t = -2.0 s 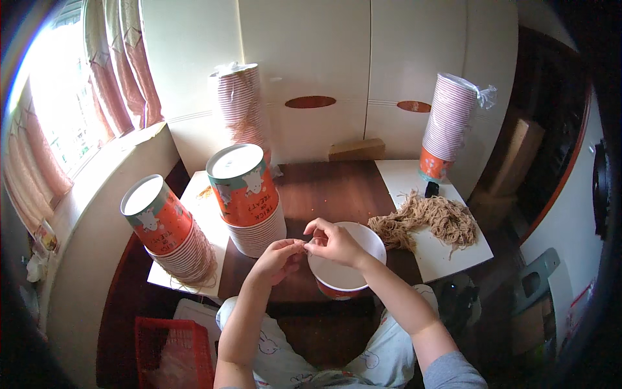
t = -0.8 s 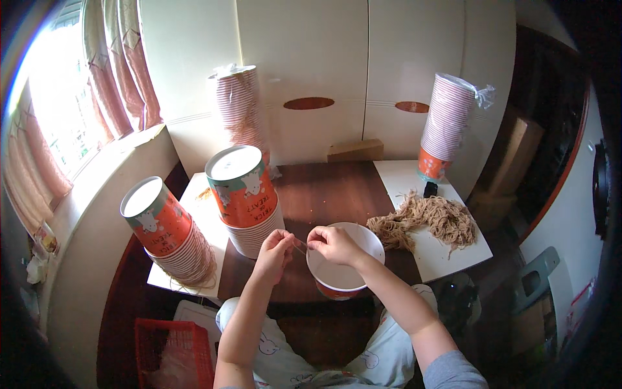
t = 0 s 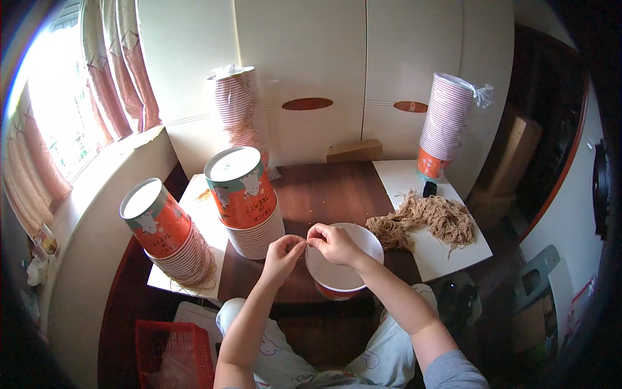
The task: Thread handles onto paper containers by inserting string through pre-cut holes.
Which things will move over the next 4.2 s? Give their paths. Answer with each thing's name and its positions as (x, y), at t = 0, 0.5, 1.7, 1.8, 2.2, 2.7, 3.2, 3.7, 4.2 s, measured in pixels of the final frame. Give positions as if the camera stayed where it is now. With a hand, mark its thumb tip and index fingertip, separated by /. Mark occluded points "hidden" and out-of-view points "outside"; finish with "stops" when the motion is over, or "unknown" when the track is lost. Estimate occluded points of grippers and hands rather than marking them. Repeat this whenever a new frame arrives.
orange paper bucket: (344, 262) (344, 262) (344, 262) (344, 262) (344, 262) (343, 265) (342, 262) (342, 262) (329, 265)
piece of brown twine: (307, 243) (309, 245) (307, 240) (309, 239) (313, 234) (314, 233) (315, 229) (357, 214) (356, 223)
left hand: (304, 242)/(305, 242) (306, 245)/(308, 245) (307, 248)/(302, 245) (307, 249)/(303, 245) (305, 249)/(300, 247) (308, 257)/(305, 248) (305, 252)/(302, 249) (309, 253)/(300, 246) (277, 245)/(287, 233)
right hand: (309, 240)/(310, 238) (314, 236)/(315, 236) (305, 236)/(311, 230) (306, 233)/(312, 228) (311, 222)/(317, 221) (316, 223)/(320, 222) (317, 218)/(323, 217) (384, 189)/(379, 178) (367, 201)/(365, 197)

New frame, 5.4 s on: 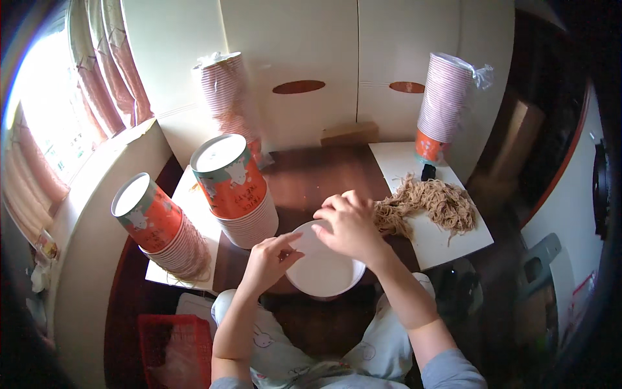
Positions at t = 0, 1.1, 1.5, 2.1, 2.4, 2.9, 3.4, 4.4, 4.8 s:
orange paper bucket: (325, 260) (329, 245) (333, 238) (334, 238) (335, 238) (326, 231) (346, 232) (345, 240) (345, 240)
piece of brown twine: hidden (348, 223) (356, 226) (356, 229) (356, 230) (319, 269) (321, 262) (316, 245) (312, 248)
left hand: (301, 256)/(299, 234) (292, 278)/(299, 266) (294, 266)/(302, 254) unknown
right hand: (317, 228)/(321, 218) (311, 267)/(312, 263) (315, 261)/(318, 258) (317, 264)/(317, 260) (316, 266)/(317, 262) (319, 275)/(318, 268) (322, 262)/(324, 258) (326, 243)/(323, 237) (326, 248)/(323, 246)

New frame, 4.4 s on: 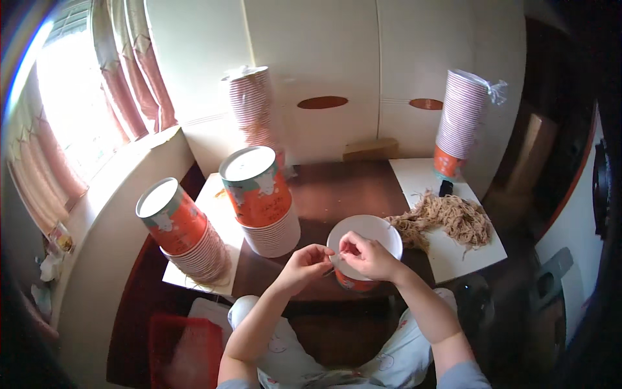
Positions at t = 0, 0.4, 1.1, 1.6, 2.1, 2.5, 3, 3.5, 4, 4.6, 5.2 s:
piece of brown twine: (336, 256) (333, 258) (332, 268) (333, 262) stops
right hand: (346, 254)/(344, 248) (345, 259)/(343, 257) (337, 283)/(341, 279) (335, 261)/(341, 253) (338, 258)/(346, 248) (338, 257)/(344, 249) (336, 257)/(344, 248) (338, 259)/(341, 253) (343, 264)/(339, 251) (334, 258)/(337, 256) (338, 253)/(338, 253)

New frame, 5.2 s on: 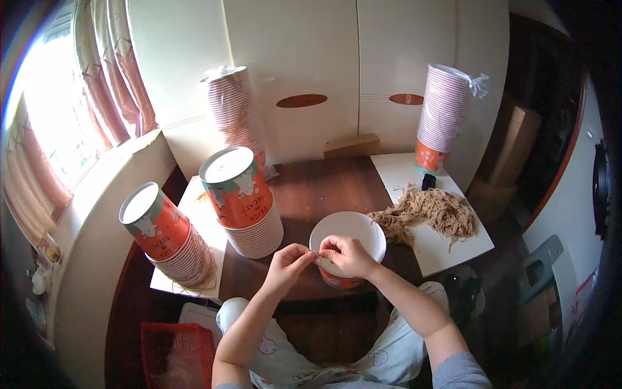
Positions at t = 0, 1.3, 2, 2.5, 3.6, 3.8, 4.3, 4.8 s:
orange paper bucket: (347, 249) (347, 249) (347, 249) (345, 250) (289, 319) (203, 258) (99, 171) (126, 210)
piece of brown twine: (318, 255) (316, 256) (325, 246) (340, 235) (273, 281) (219, 305) (138, 237) (166, 277)
left hand: (312, 254)/(314, 255) (310, 257)/(309, 254) (320, 269)/(316, 264) (322, 274)/(320, 266) (285, 271)/(282, 271) (195, 235)/(191, 238) (108, 207)/(106, 207) (139, 237)/(132, 237)
right hand: (321, 251)/(322, 250) (318, 257)/(320, 257) (334, 231)/(330, 212) (364, 201)/(363, 185) (285, 249)/(278, 245) (246, 309)/(230, 311) (172, 264)/(162, 257) (194, 293)/(189, 288)

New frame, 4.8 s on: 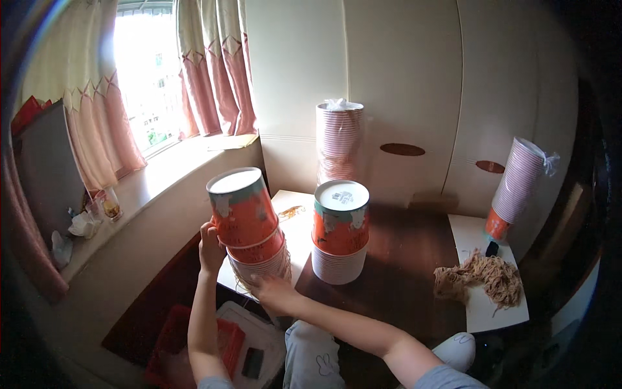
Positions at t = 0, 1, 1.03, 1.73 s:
orange paper bucket: (243, 208) (349, 220) stops
orange paper bucket: (341, 217) (347, 213) (347, 212) (354, 152)
left hand: (226, 232)/(219, 229) (348, 217)/(346, 204) (347, 215)/(346, 203) (337, 135)/(332, 132)
right hand: (264, 299)/(260, 292) (547, 346)/(517, 372) (542, 350)/(511, 377) unknown

